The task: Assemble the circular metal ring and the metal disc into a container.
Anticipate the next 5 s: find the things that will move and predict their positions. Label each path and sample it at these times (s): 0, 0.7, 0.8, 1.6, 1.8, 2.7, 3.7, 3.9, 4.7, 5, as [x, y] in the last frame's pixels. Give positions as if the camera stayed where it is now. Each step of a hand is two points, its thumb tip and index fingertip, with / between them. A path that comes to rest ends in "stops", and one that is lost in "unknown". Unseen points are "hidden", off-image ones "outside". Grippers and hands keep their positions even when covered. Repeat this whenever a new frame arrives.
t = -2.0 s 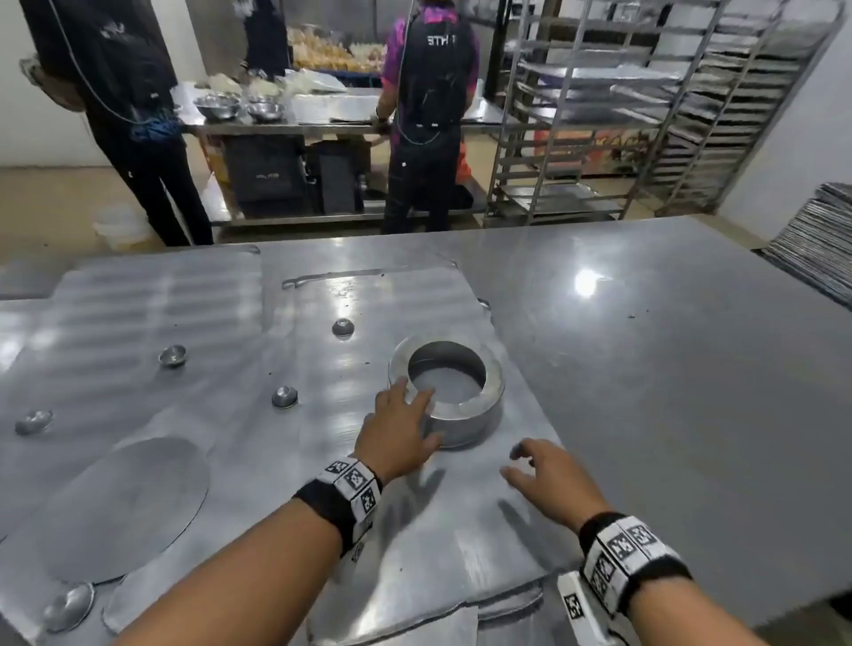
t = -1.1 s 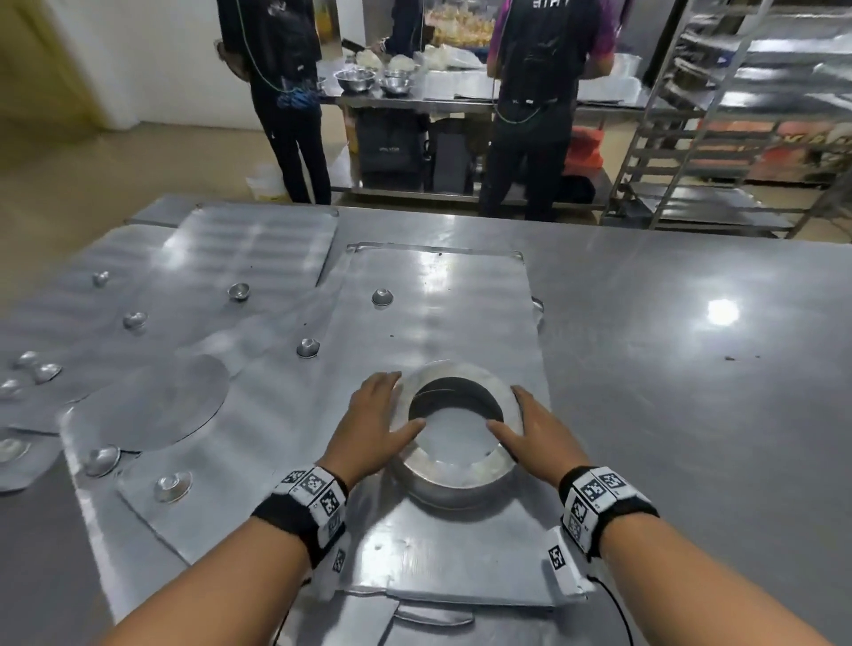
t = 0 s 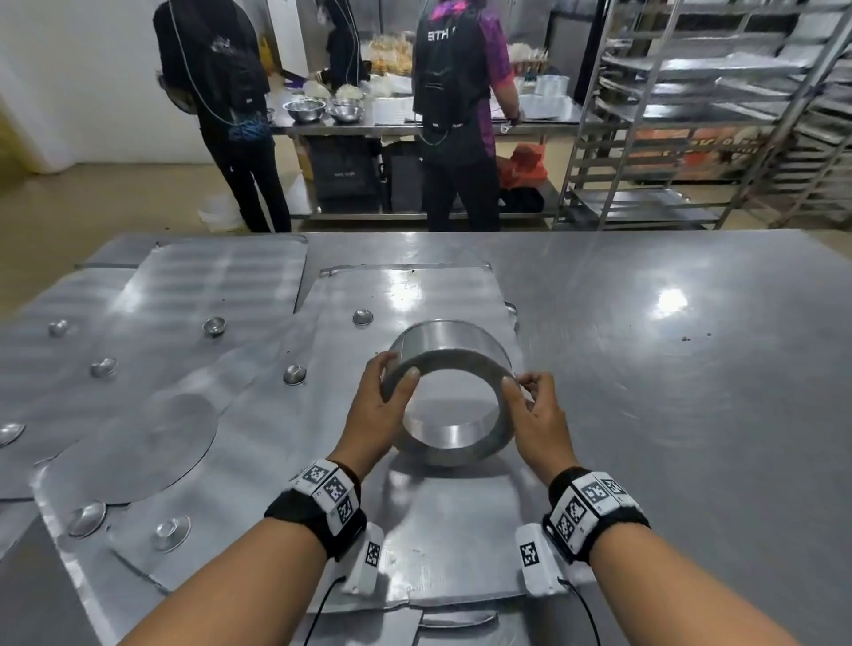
circular metal ring: [449, 393] [440, 411] [440, 404] [442, 424] [439, 432] [457, 439] [477, 442] stops
left hand: [413, 371]/[399, 352] [400, 375]/[391, 389] [404, 378]/[395, 380] [399, 425]/[396, 403] [395, 464]/[390, 421] [421, 469]/[395, 417] [254, 471]/[251, 470] [166, 480]/[160, 474] [91, 469]/[69, 470] [98, 464]/[64, 469]
right hand: [506, 379]/[513, 384] [496, 378]/[498, 393] [494, 377]/[499, 383] [492, 420]/[494, 395] [488, 461]/[491, 415] [510, 469]/[516, 415] [336, 434]/[338, 431] [251, 436]/[255, 428] [186, 454]/[217, 427] [191, 454]/[207, 444]

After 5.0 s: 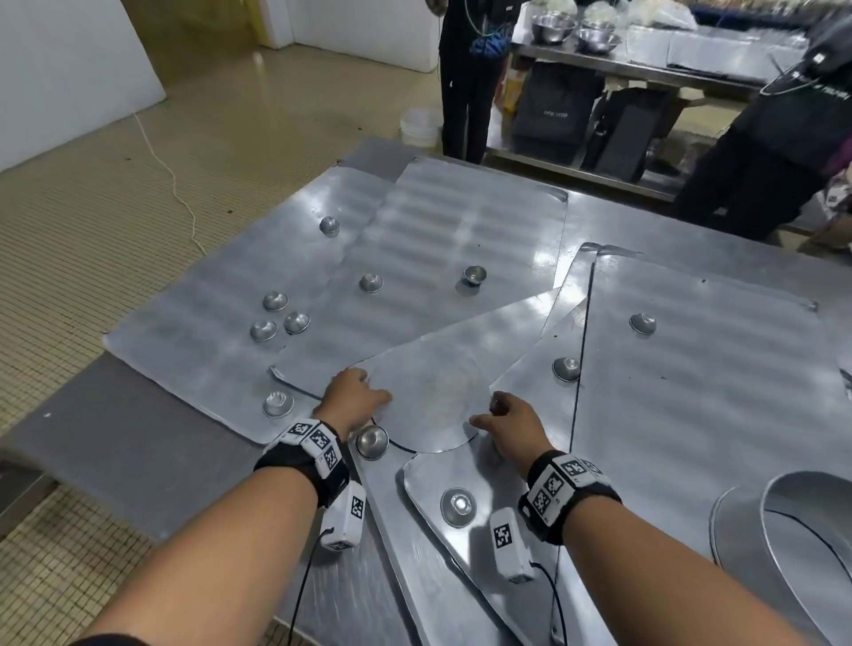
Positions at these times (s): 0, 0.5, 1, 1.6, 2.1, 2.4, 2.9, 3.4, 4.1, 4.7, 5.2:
flat metal disc: [429, 400] [432, 411] [442, 381] [441, 389] [442, 418] [458, 432] [631, 459] outside outside outside [848, 596]
left hand: [393, 398]/[370, 394] [398, 395]/[372, 385] [397, 359]/[383, 368] [394, 367]/[380, 373] [401, 399]/[383, 383] [429, 419]/[403, 395] [590, 434]/[566, 404] [820, 507]/[787, 463] [835, 537]/[781, 484] [799, 527]/[764, 510] [777, 527]/[752, 497]
right hand: [471, 423]/[490, 420] [474, 417]/[497, 406] [488, 388]/[500, 378] [499, 368]/[507, 376] [492, 399]/[500, 382] [507, 432]/[513, 395] [695, 473]/[697, 426] outside outside outside outside

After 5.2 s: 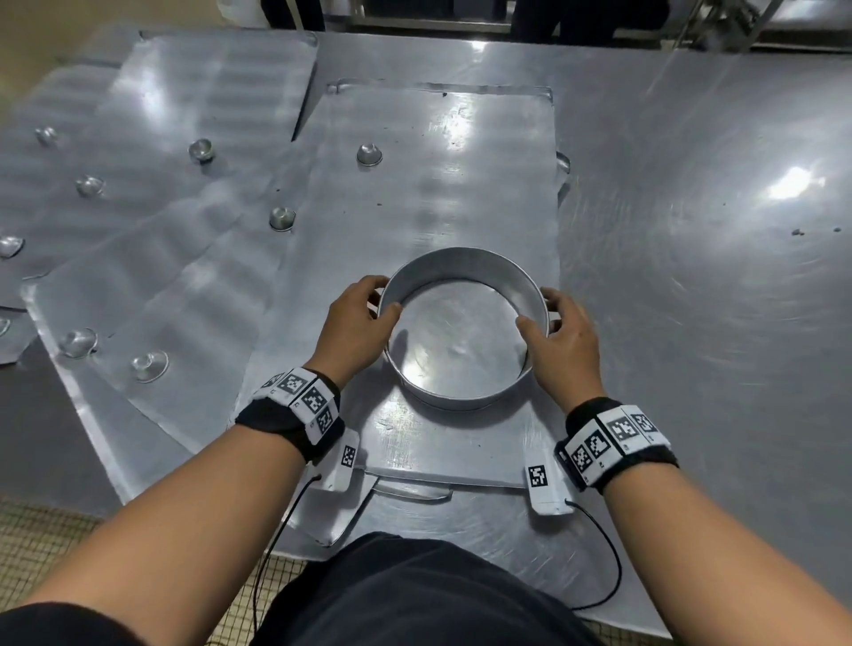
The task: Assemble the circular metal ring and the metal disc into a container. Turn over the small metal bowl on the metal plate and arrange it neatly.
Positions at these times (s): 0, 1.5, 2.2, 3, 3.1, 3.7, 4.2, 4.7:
circular metal ring: [462, 326] [471, 354] [668, 374] [690, 395] [692, 395] [694, 392] [692, 402] [692, 402]
flat metal disc: [459, 337] [453, 369] [678, 390] [721, 422] [723, 420] [727, 422] [719, 423] [719, 423]
left hand: [398, 298]/[392, 281] [388, 346]/[404, 299] [601, 394]/[633, 329] [675, 397]/[676, 356] [680, 396]/[682, 357] [685, 405]/[673, 364] [591, 411]/[582, 403] [310, 379]/[312, 373]
right hand: [523, 316]/[539, 291] [525, 393]/[533, 358] [778, 443]/[817, 386] [825, 442]/[835, 415] [827, 440]/[838, 418] [836, 436]/[844, 413] [822, 369]/[811, 359] [375, 395]/[382, 373]

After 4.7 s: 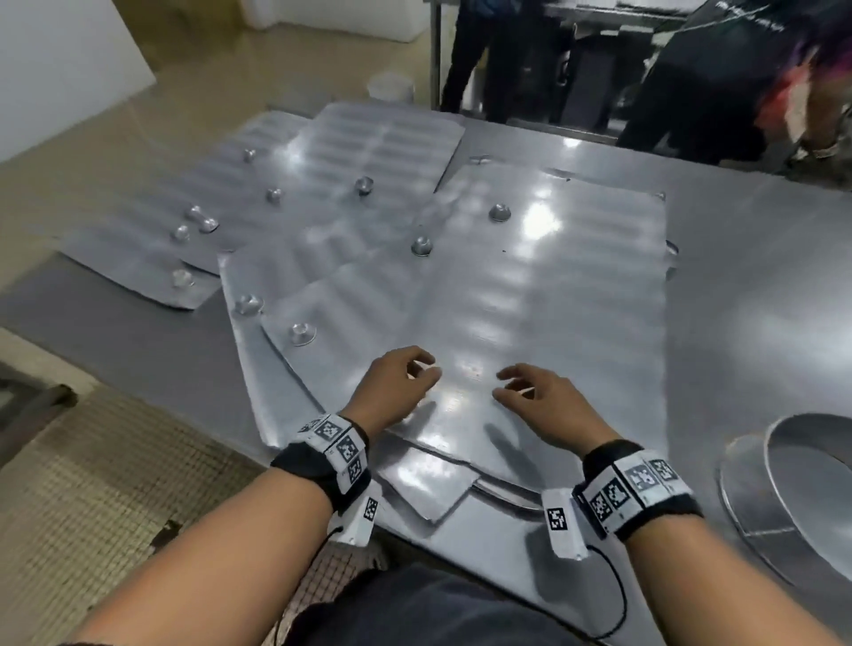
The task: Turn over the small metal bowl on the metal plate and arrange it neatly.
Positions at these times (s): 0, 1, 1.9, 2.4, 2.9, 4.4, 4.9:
small metal bowl: [248, 305] [244, 303] [276, 286] [341, 313] [365, 314] [382, 295] [383, 297]
small metal bowl: [301, 334] [293, 329] [324, 319] [393, 330] [407, 325] [436, 307] [435, 309]
left hand: [439, 365]/[437, 363] [246, 313]/[242, 297] [284, 290]/[277, 262] [346, 320]/[347, 308] [370, 326]/[363, 306] [392, 308]/[389, 273] [406, 250]/[404, 228]
right hand: [494, 390]/[496, 376] [289, 333]/[289, 312] [310, 322]/[323, 298] [377, 333]/[393, 318] [398, 330]/[411, 322] [417, 312]/[437, 292] [462, 283]/[468, 281]

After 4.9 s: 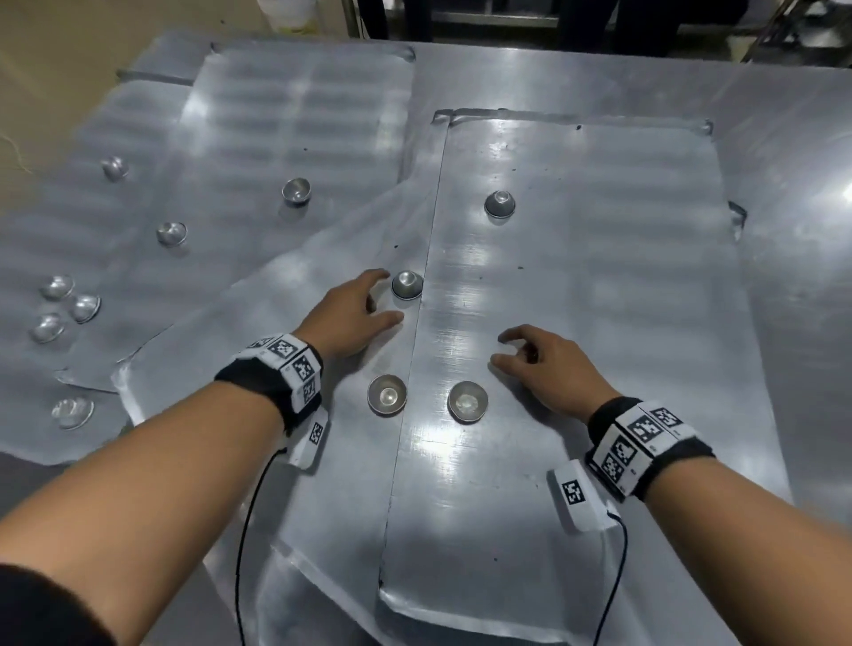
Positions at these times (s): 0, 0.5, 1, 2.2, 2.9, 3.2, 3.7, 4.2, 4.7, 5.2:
small metal bowl: [387, 394] [387, 394] [387, 394] [387, 394] [387, 394] [387, 394] [387, 394] [387, 394] [389, 397] [335, 432]
small metal bowl: [467, 401] [467, 401] [467, 401] [467, 401] [467, 401] [467, 401] [467, 401] [467, 401] [472, 409] [433, 395]
small metal bowl: [407, 284] [403, 297] [411, 297] [382, 313] [367, 323] [358, 324] [365, 322] [390, 364] [391, 393] [335, 428]
small metal bowl: [499, 204] [499, 204] [499, 204] [526, 341] [526, 359] [524, 364] [533, 379] [492, 391] [474, 404] [434, 390]
left hand: [402, 312]/[388, 271] [409, 308]/[401, 282] [411, 305]/[409, 279] [387, 326]/[374, 308] [373, 336]/[365, 310] [370, 349]/[362, 301] [373, 344]/[365, 305] [399, 388]/[400, 362] [400, 420]/[393, 399] [345, 456]/[335, 420]
right hand: [496, 354]/[500, 340] [522, 328]/[523, 320] [506, 222]/[523, 188] [505, 345]/[526, 339] [494, 373]/[531, 332] [496, 375]/[531, 337] [505, 389]/[533, 363] [457, 401]/[486, 369] [445, 428]/[471, 382] [419, 419]/[425, 383]

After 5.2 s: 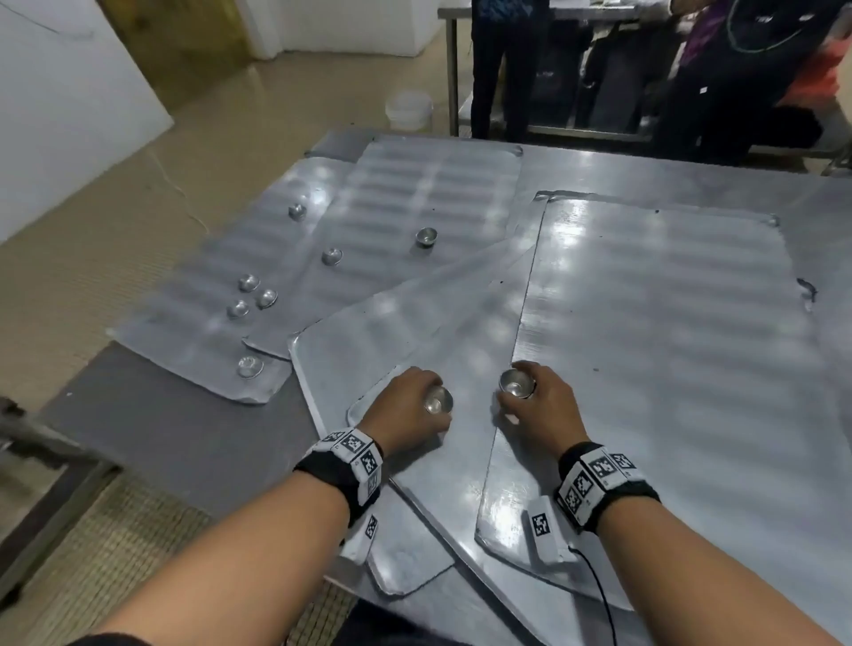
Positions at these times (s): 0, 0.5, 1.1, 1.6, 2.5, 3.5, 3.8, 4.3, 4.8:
small metal bowl: [438, 402] [302, 411] [227, 382] [186, 382] [143, 417] stops
small metal bowl: [518, 386] [387, 393] [290, 383] [249, 391] [195, 423] stops
small metal bowl: [438, 400] [301, 409] [225, 380] [184, 379] [141, 416] stops
small metal bowl: [518, 384] [387, 390] [292, 381] [250, 389] [195, 422] stops
small metal bowl: [240, 309] [240, 309] [240, 309] [240, 309] [240, 309] [240, 309] [230, 312] [223, 326] [209, 345]
left hand: [450, 416]/[442, 390] [319, 426]/[309, 405] [232, 395]/[229, 368] [186, 387]/[182, 367] [147, 422]/[129, 396] [180, 335]/[193, 307] [208, 323]/[221, 288] [205, 335]/[208, 321] [197, 346]/[183, 338]
right hand: [507, 401]/[513, 374] [374, 406]/[377, 376] [271, 393]/[281, 369] [222, 398]/[238, 375] [173, 434]/[189, 397] [223, 379]/[232, 359] [224, 385]/[235, 362] [224, 379]/[248, 365] [218, 369]/[242, 367]

